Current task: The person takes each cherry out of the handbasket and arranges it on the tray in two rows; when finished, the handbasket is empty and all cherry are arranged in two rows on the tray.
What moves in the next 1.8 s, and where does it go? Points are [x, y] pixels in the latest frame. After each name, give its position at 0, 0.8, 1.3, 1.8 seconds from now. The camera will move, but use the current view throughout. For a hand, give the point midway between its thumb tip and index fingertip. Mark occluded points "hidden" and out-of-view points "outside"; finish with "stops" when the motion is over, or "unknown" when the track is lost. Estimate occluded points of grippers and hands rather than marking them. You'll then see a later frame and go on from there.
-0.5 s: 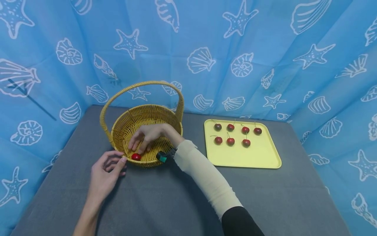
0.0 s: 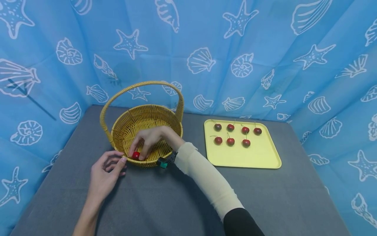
bright red cherry: [135, 155] [160, 132] [206, 126] [240, 126]
right hand: [138, 157] [164, 134] [209, 129] [243, 128]

